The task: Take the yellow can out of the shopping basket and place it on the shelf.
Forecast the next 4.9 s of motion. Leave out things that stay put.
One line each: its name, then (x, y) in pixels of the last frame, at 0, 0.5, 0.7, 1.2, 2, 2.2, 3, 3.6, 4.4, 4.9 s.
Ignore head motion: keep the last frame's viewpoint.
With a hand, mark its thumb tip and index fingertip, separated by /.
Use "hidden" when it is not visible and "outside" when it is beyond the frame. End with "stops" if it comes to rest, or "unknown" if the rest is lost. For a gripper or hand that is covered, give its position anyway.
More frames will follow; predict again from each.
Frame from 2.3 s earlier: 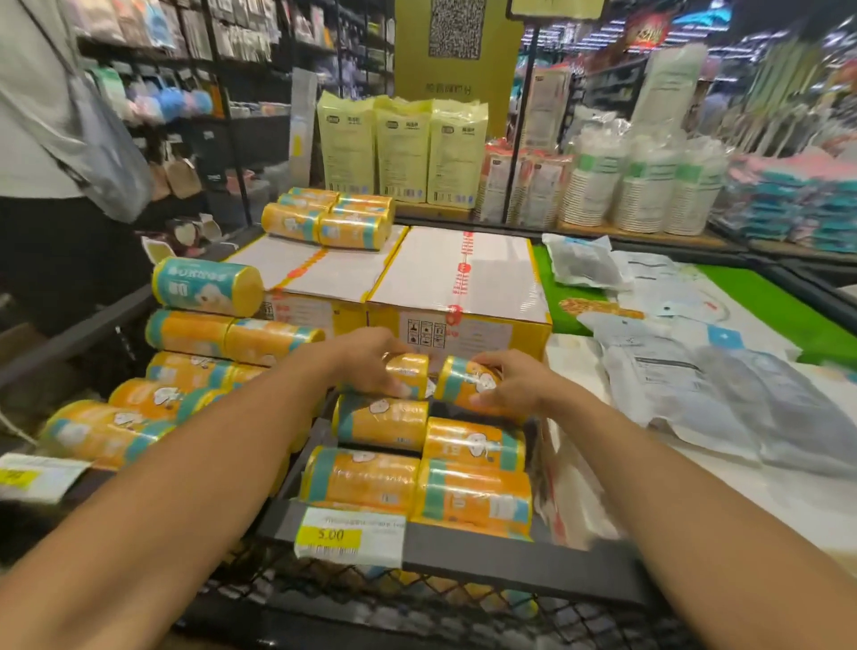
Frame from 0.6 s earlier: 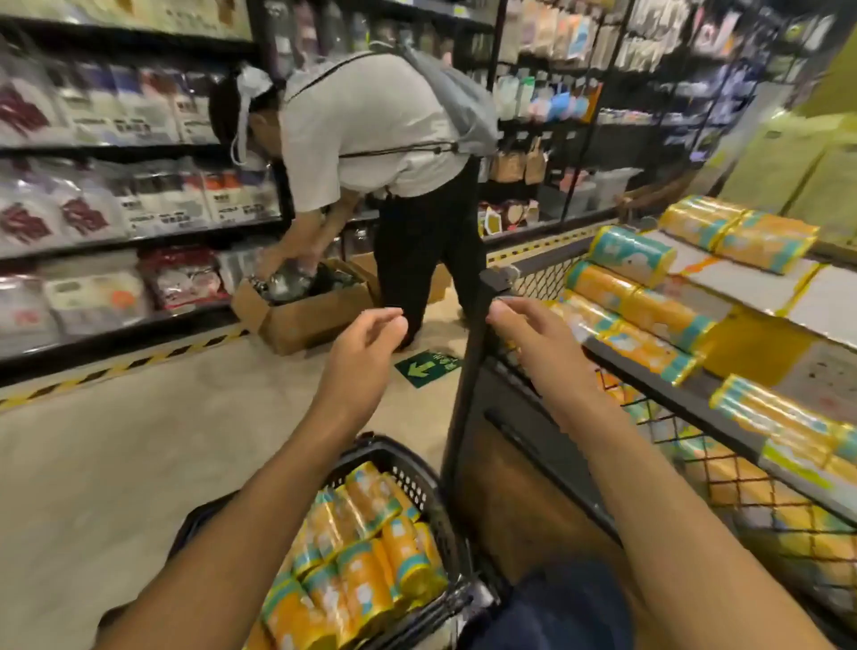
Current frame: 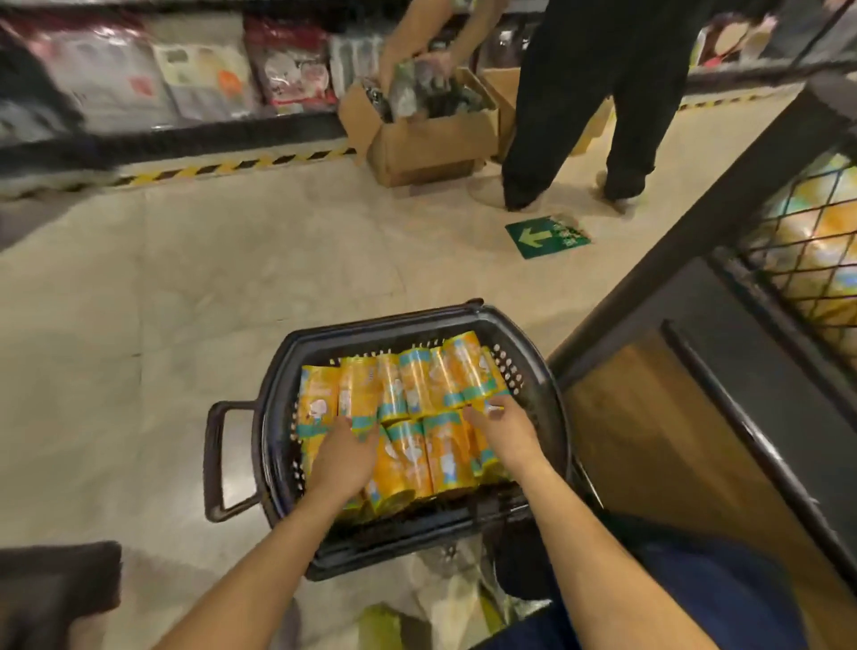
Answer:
yellow can with teal band: (383, 469) (385, 467) (386, 453) (574, 347) outside outside outside outside outside outside
yellow can with teal band: (449, 452) (446, 445) (454, 439) (721, 392) hidden outside outside outside hidden hidden
left hand: (376, 421)/(348, 420) (403, 450)/(348, 430) (394, 436)/(369, 448) (580, 321)/(553, 317) outside outside outside outside outside (716, 242)/(697, 218)
right hand: (462, 410)/(486, 404) (429, 438)/(462, 427) (439, 423)/(464, 410) (686, 356)/(701, 334) unknown

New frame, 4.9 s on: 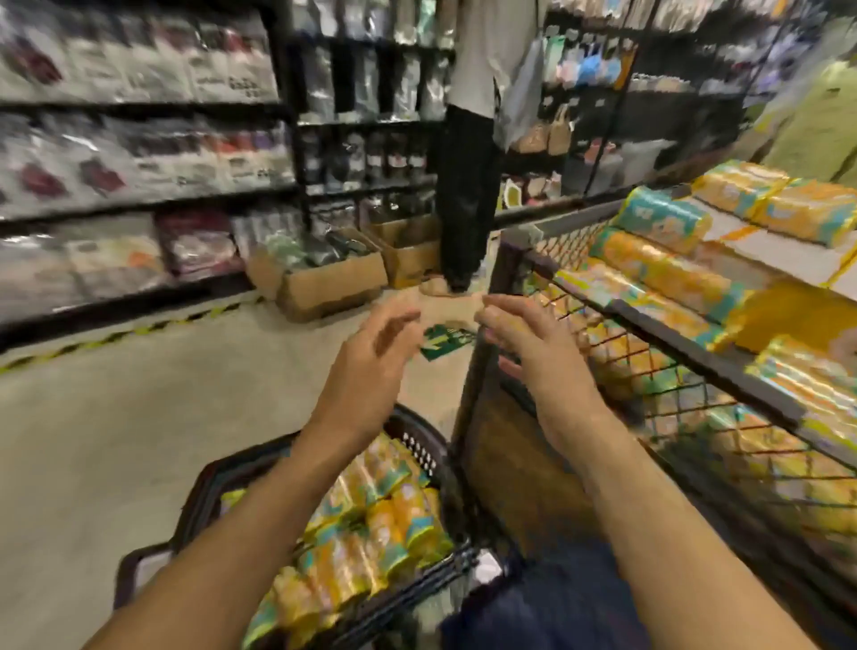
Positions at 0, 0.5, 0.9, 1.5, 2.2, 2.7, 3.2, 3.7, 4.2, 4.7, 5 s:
yellow can with teal band: hidden (256, 598) (286, 588) (312, 524) (807, 275) (856, 410) (840, 426) (812, 407) stops
yellow can with teal band: hidden (400, 505) (407, 510) (410, 479) outside outside outside outside stops
left hand: (421, 320)/(427, 310) (265, 542)/(244, 549) (291, 579)/(228, 554) (323, 502)/(301, 504) outside/(805, 233) outside (832, 441)/outside (815, 269)/(817, 274) (347, 391)/(350, 383) (327, 536)/(308, 553) (357, 534)/(322, 552)
right hand: (484, 311)/(480, 300) (354, 495)/(379, 476) (396, 517)/(430, 498) (399, 475)/(411, 479) outside outside outside outside (411, 368)/(417, 363) (367, 498)/(387, 489) (374, 532)/(405, 514)

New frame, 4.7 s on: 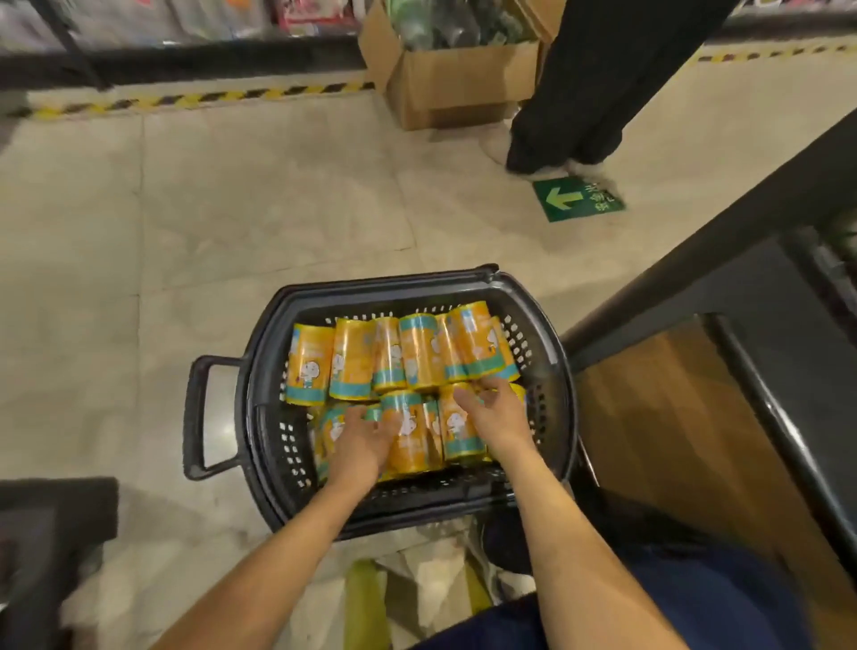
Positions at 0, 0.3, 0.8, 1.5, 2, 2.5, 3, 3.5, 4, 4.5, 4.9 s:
yellow can with teal band: (406, 432) (405, 431) (402, 428) (852, 274) hidden outside outside hidden hidden hidden hidden
yellow can with teal band: (461, 422) (458, 419) (468, 409) outside hidden outside outside hidden hidden hidden hidden
left hand: (398, 411)/(375, 414) (430, 415)/(389, 415) (429, 404)/(396, 406) outside unknown
right hand: (452, 390)/(476, 382) (447, 415)/(484, 404) (450, 393)/(474, 401) outside unknown

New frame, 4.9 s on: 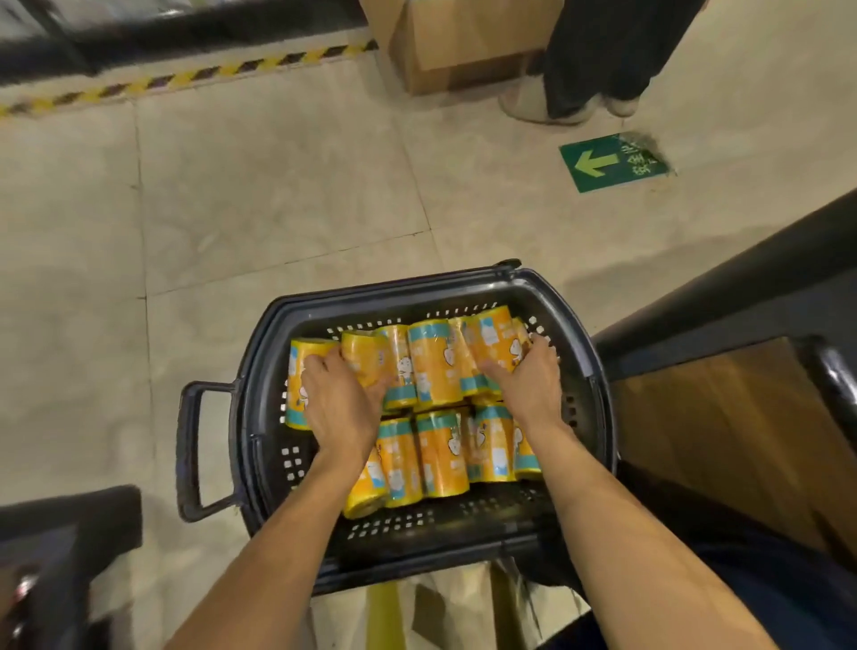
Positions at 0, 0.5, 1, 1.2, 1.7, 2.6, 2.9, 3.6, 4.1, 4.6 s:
yellow can with teal band: (367, 365) (398, 370) (843, 336) hidden hidden hidden hidden hidden hidden hidden
yellow can with teal band: (498, 346) (523, 336) hidden hidden hidden hidden hidden hidden hidden hidden
yellow can with teal band: (308, 381) (308, 381) (308, 381) (308, 381) (308, 381) (308, 381) (308, 381) (308, 381) (308, 381) (333, 378)
left hand: (393, 378)/(343, 362) (415, 352)/(394, 347) outside unknown
right hand: (477, 362)/(519, 343) (508, 336)/(525, 331) unknown

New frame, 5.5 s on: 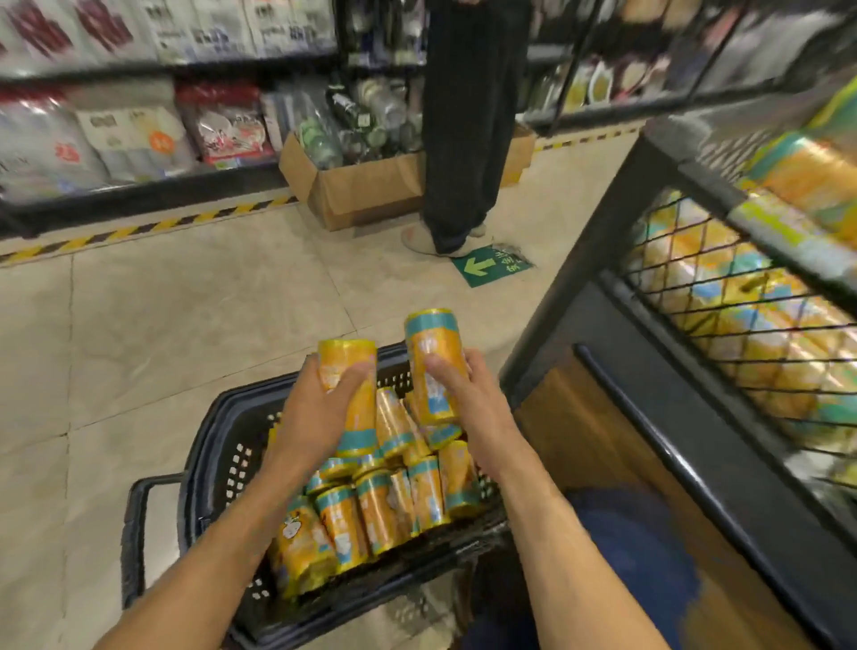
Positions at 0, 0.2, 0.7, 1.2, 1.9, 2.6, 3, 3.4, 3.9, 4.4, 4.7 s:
yellow can with teal band: (348, 397) (456, 354) outside outside outside hidden hidden hidden hidden hidden hidden
yellow can with teal band: (437, 365) (601, 336) hidden outside outside hidden hidden hidden hidden hidden hidden
left hand: (364, 359)/(350, 369) (479, 310)/(461, 314) unknown
right hand: (425, 358)/(437, 355) (584, 326)/(586, 319) unknown

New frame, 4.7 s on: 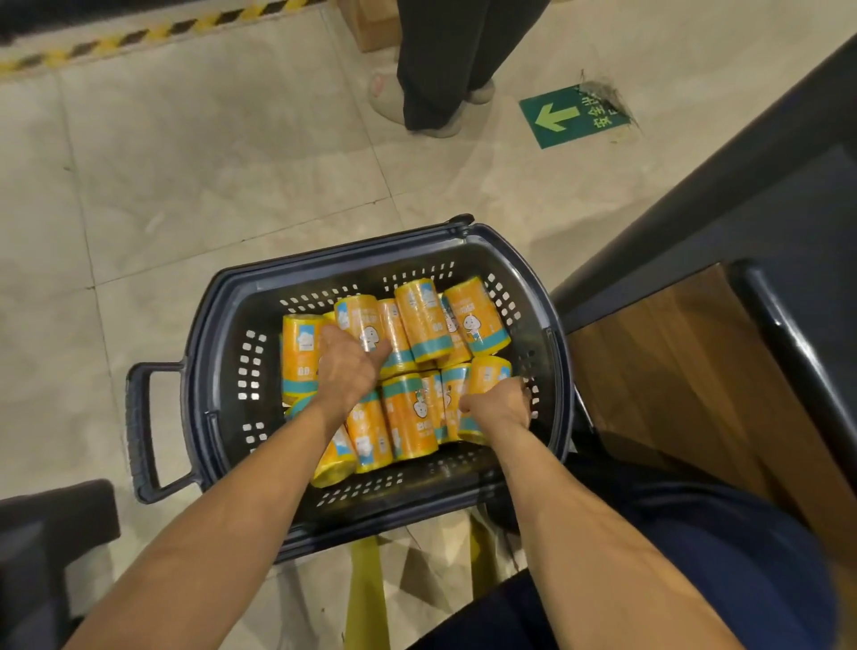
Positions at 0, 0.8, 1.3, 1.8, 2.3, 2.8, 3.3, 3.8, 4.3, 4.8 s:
yellow can with teal band: (359, 331) (451, 357) hidden hidden hidden hidden hidden hidden hidden hidden
yellow can with teal band: (483, 395) (620, 449) hidden hidden hidden hidden hidden hidden hidden hidden
left hand: (389, 342)/(341, 336) (487, 336)/(451, 299) unknown
right hand: (456, 403)/(503, 390) (610, 406)/(586, 386) unknown

